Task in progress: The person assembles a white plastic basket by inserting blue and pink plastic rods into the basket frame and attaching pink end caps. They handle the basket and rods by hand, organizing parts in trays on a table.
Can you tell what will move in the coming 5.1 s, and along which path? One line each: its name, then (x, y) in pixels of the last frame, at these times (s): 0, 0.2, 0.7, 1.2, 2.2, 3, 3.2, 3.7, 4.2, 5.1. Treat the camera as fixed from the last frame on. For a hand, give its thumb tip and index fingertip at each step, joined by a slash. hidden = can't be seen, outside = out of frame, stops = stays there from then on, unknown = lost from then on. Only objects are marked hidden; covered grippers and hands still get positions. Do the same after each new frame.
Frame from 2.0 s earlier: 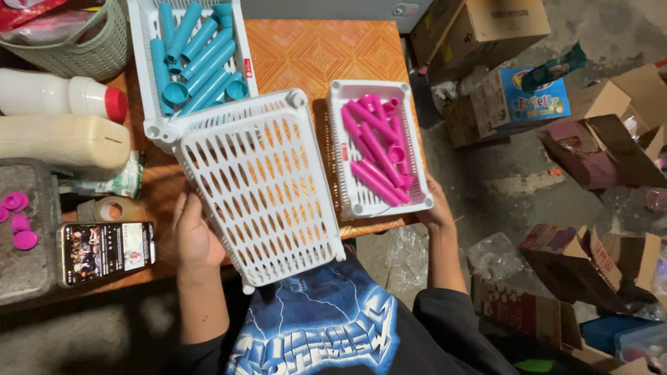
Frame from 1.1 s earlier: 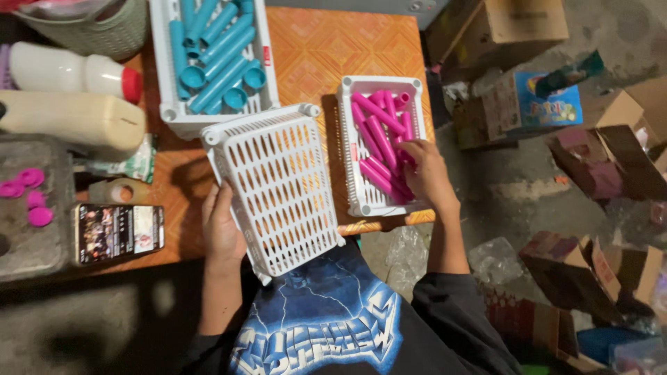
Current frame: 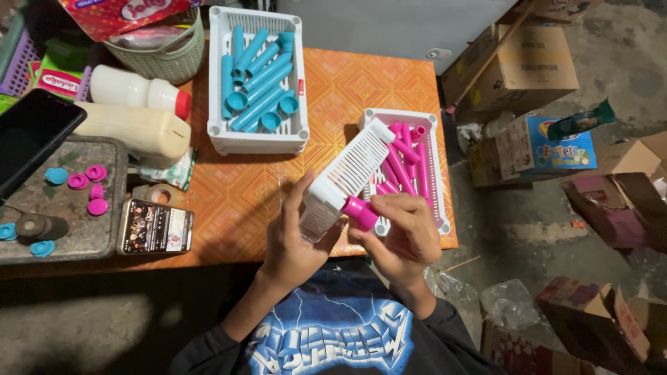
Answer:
white slotted plastic basket: (344, 179) (350, 183) (362, 186) (308, 178) (278, 177) (250, 137) (231, 135) (218, 136) (222, 143) (232, 142)
pink flared end cap: (361, 213) (362, 220) (363, 222) (287, 221) (251, 216) (179, 212) (149, 222) (129, 227) (138, 228) (150, 230)
pink flared end cap: hidden hidden hidden hidden (393, 162) (328, 238) (341, 233) (333, 230) (330, 226) (326, 231)
left hand: (346, 222)/(308, 173) (349, 225)/(319, 174) (347, 233)/(330, 184) (308, 223)/(259, 191) (291, 213)/(262, 195) (270, 190)/(236, 174) (253, 191)/(224, 177) (239, 193)/(208, 178) (244, 194)/(212, 178) (252, 199)/(225, 185)
right hand: (350, 230)/(378, 204) (351, 235)/(380, 212) (351, 237)/(382, 217) (419, 146)/(422, 128) (404, 160)/(404, 155) (332, 233)/(334, 224) (337, 236)/(338, 230) (330, 245)/(320, 221) (326, 228)/(320, 214) (323, 229)/(319, 208)

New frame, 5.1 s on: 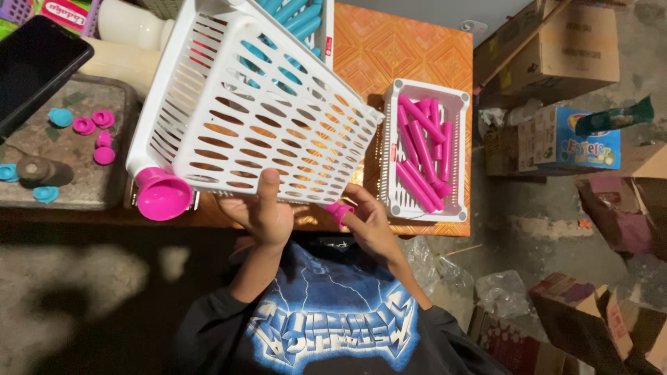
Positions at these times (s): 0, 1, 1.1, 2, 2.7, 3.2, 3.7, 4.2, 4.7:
white slotted plastic basket: (255, 109) (296, 94) (294, 92) (304, 131) (274, 124) (266, 126) (260, 122) (255, 127) (268, 116)
pink flared end cap: (163, 195) (247, 70) (244, 34) (270, 20) (201, 17) (180, 26) (141, 29) (137, 34) (160, 19)
pink flared end cap: (340, 213) (333, 218) (321, 223) (290, 234) (274, 245) (281, 255) (271, 270) (267, 271) (274, 262)
pink flared end cap: (442, 189) (442, 189) (442, 189) (441, 190) (459, 172) (372, 205) (378, 213) (376, 217) (382, 208)
left hand: (271, 174)/(243, 155) (296, 178)/(303, 169) (284, 171)/(295, 162) (267, 154)/(283, 146) (239, 161)/(258, 151) (238, 180)/(255, 164) (225, 188)/(247, 160) (223, 186)/(242, 162) (223, 178)/(251, 150)
right hand: (337, 210)/(335, 188) (349, 222)/(335, 192) (366, 214)/(359, 188) (442, 198)/(441, 178) (466, 182)/(461, 164) (372, 216)/(369, 196) (368, 227)/(371, 196) (373, 222)/(358, 186) (374, 213)/(362, 186)

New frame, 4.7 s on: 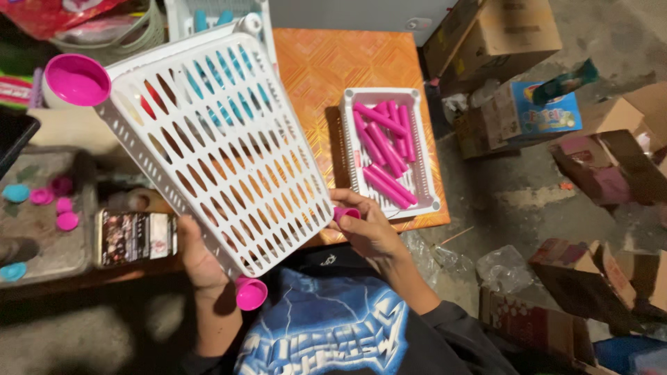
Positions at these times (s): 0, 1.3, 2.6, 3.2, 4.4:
white slotted plastic basket: (214, 151) (219, 170) (220, 175) (223, 178) (273, 202)
pink flared end cap: (78, 80) (114, 205) (81, 203) (83, 223) (222, 223)
pink flared end cap: (250, 294) (239, 289) (218, 302) (217, 308) (230, 312)
pink flared end cap: (347, 216) (285, 45) (295, 50) (306, 56) (370, 135)
pink flared end cap: hidden (382, 108) (355, 160) (356, 161) (345, 209)
left hand: (179, 222)/(204, 188) (171, 255)/(177, 218) (149, 257)/(163, 225) (147, 268)/(159, 237) (225, 282)/(224, 250)
right hand: (341, 222)/(326, 198) (383, 112)/(386, 114) (354, 167)/(355, 139) (357, 167)/(335, 149) (427, 162)/(433, 143)

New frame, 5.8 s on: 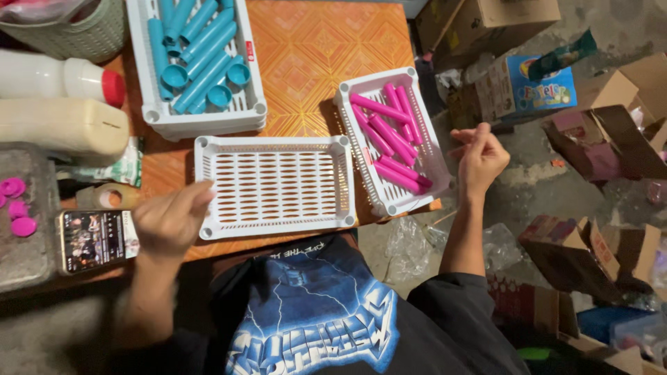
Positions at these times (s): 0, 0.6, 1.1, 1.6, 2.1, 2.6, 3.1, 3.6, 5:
pink plastic rod: hidden (391, 135) (383, 116) (357, 129) (362, 126) (374, 127) (364, 121) (356, 124) (357, 135)
left hand: (209, 187)/(207, 180) (298, 243)/(293, 219) (305, 233)/(310, 217) (308, 233)/(310, 216) (308, 233)/(310, 216) (307, 232)/(312, 215) (308, 231)/(311, 215) (311, 232)/(314, 216) (315, 231)/(316, 202)
right hand: (484, 126)/(463, 133) (385, 140)/(387, 120) (386, 124)/(396, 99) (363, 138)/(366, 108) (356, 134)/(361, 106) (356, 135)/(363, 108) (365, 108)/(358, 102) (371, 112)/(370, 143) (413, 164)/(418, 148)

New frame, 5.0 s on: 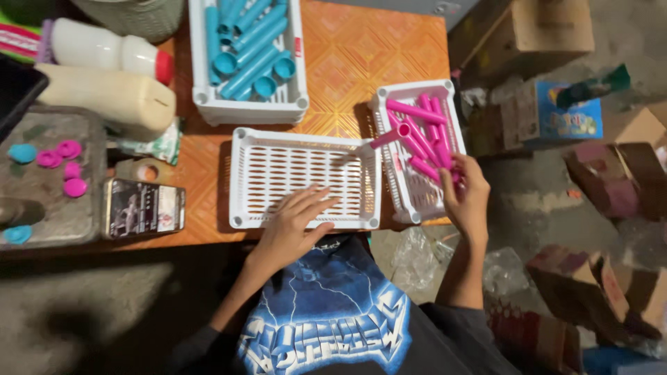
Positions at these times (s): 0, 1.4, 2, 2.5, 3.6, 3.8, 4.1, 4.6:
pink plastic rod: (446, 161) (214, 116) (212, 113) (215, 115) (222, 120) stops
pink plastic rod: (429, 172) (429, 172) (429, 172) (429, 172) (448, 199) (408, 206) (401, 207) (392, 221)
left hand: (335, 223)/(338, 196) (208, 97)/(217, 113) (240, 98)/(223, 122) (237, 98)/(224, 121) (336, 219)/(335, 186) (336, 221)/(335, 195) stops
right hand: (436, 168)/(443, 153) (346, 198)/(347, 198) (340, 199)/(345, 200) (338, 200)/(343, 202) (451, 182)/(442, 199) (407, 190)/(401, 208) (390, 192)/(389, 211) (378, 203)/(380, 217)

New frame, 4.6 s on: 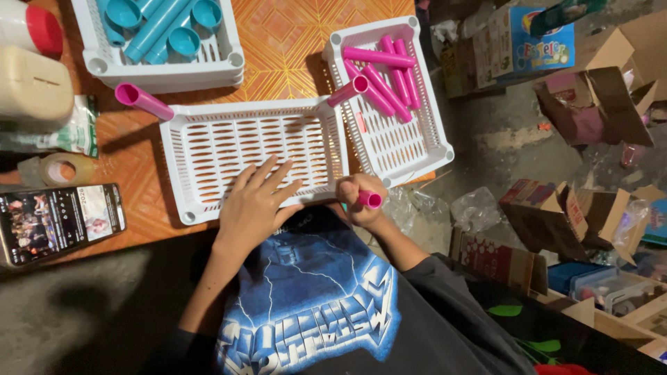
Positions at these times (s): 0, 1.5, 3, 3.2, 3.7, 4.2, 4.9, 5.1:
white slotted plastic basket: (254, 158) (256, 164) (262, 182) (256, 197) (256, 196) (282, 181) (256, 170) (256, 173)
white basket tray of pink parts: (389, 101) (389, 101) (389, 101) (389, 101) (389, 101) (389, 101) (383, 118) (380, 116)
pink flared end cap: hidden hidden (142, 150) (140, 164) (137, 171) (168, 162) hidden hidden
pink flared end cap: hidden hidden (239, 265) (240, 278) (245, 283) (225, 272) hidden hidden
pink plastic rod: (348, 91) (348, 91) (379, 67) (374, 72) (347, 73) (364, 81) (338, 93) (336, 92)
pink plastic rod: (144, 102) (144, 102) (206, 36) (198, 52) (188, 68) (182, 100) (142, 105) (140, 110)
pink plastic rod: (364, 198) (366, 187) (414, 156) (411, 159) (404, 150) (402, 168) (351, 191) (349, 190)
pink plastic rod: (387, 94) (443, 75) (320, 215) (327, 212) (314, 231) (260, 262) (170, 229) (167, 237)
left hand: (299, 207)/(300, 181) (194, 209)/(172, 195) (257, 271)/(245, 212) (227, 306)/(241, 245) (234, 293)/(243, 260) (253, 243)/(226, 229) (196, 219)/(185, 208) (167, 272)/(113, 236)
right hand: (346, 180)/(351, 194) (434, 80)/(433, 53) (414, 138)/(344, 151) (413, 139)/(350, 156) (379, 174)/(340, 190) (241, 266)/(224, 254) (427, 132)/(444, 117) (423, 135)/(432, 131)

